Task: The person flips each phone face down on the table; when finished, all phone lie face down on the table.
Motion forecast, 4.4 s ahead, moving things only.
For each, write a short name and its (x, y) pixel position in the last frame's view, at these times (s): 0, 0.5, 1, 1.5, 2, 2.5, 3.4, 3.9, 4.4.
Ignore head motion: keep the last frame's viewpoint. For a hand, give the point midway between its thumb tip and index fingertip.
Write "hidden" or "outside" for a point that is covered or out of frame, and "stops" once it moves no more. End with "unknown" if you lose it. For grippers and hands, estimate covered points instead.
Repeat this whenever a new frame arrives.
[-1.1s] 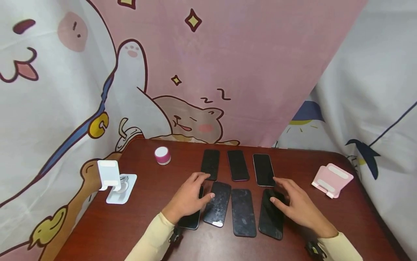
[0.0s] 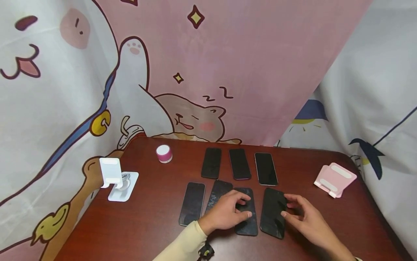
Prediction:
left hand: (256, 207) (271, 210) (275, 208) (271, 200) (272, 201) (274, 200) (279, 207) (276, 203) (273, 202)

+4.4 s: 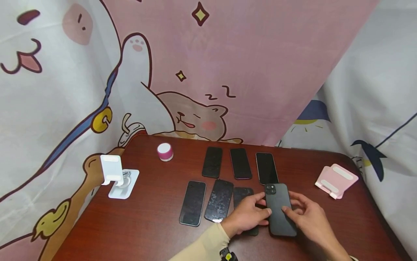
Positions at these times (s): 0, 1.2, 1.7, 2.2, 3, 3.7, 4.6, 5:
left hand: (274, 202) (274, 206) (264, 203) (246, 201) (242, 202) (240, 199) (246, 198) (254, 201)
right hand: (289, 201) (292, 206) (281, 202) (263, 198) (257, 201) (256, 201) (253, 197) (255, 196)

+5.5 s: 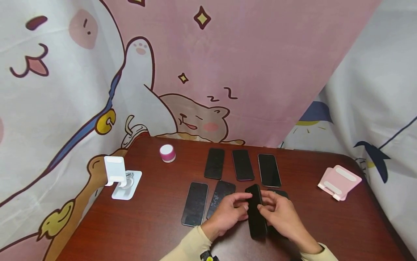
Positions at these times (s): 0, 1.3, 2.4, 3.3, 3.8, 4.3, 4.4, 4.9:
left hand: (255, 202) (248, 202) (249, 204) (247, 202) (235, 197) (227, 193) (226, 193) (224, 189)
right hand: (262, 199) (263, 201) (264, 204) (263, 202) (249, 195) (237, 196) stops

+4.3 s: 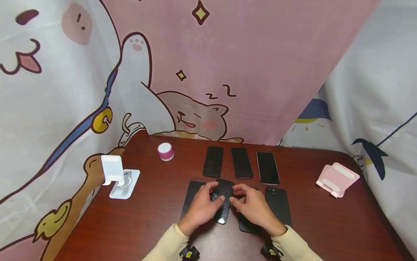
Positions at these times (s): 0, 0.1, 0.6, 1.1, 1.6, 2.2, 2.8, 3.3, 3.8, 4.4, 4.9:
black dual-camera smartphone: (220, 202) (221, 202) (221, 202) (221, 202) (224, 203) (230, 204) (231, 206) (230, 203) (227, 202) (224, 203) (223, 205)
left hand: (226, 191) (226, 191) (223, 188) (220, 189) (223, 191) (232, 195) (233, 197) (229, 196) (226, 197) (222, 196) (221, 196)

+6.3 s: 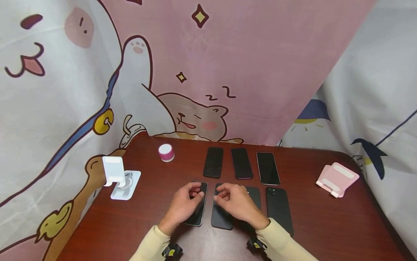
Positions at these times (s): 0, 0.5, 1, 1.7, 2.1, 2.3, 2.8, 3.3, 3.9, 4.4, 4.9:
light blue smartphone: (195, 204) (195, 204) (195, 204) (193, 203) (196, 201) (198, 202) (203, 203) (210, 204) (207, 201) (203, 200) (199, 201)
left hand: (206, 190) (195, 188) (194, 189) (192, 187) (197, 188) (200, 188) (208, 190) (213, 196) (206, 192) (203, 192) (198, 192)
right hand: (220, 195) (211, 194) (208, 194) (206, 195) (206, 196) (206, 195) (208, 193) (215, 194) stops

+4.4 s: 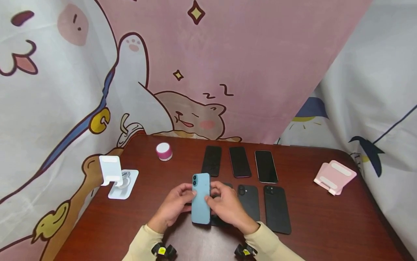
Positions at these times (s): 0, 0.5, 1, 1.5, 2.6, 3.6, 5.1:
left hand: (201, 191) (196, 191) (194, 192) (194, 193) (196, 187) (231, 174) (266, 171)
right hand: (209, 193) (210, 192) (208, 195) (207, 195) (212, 192) (245, 176) (278, 167)

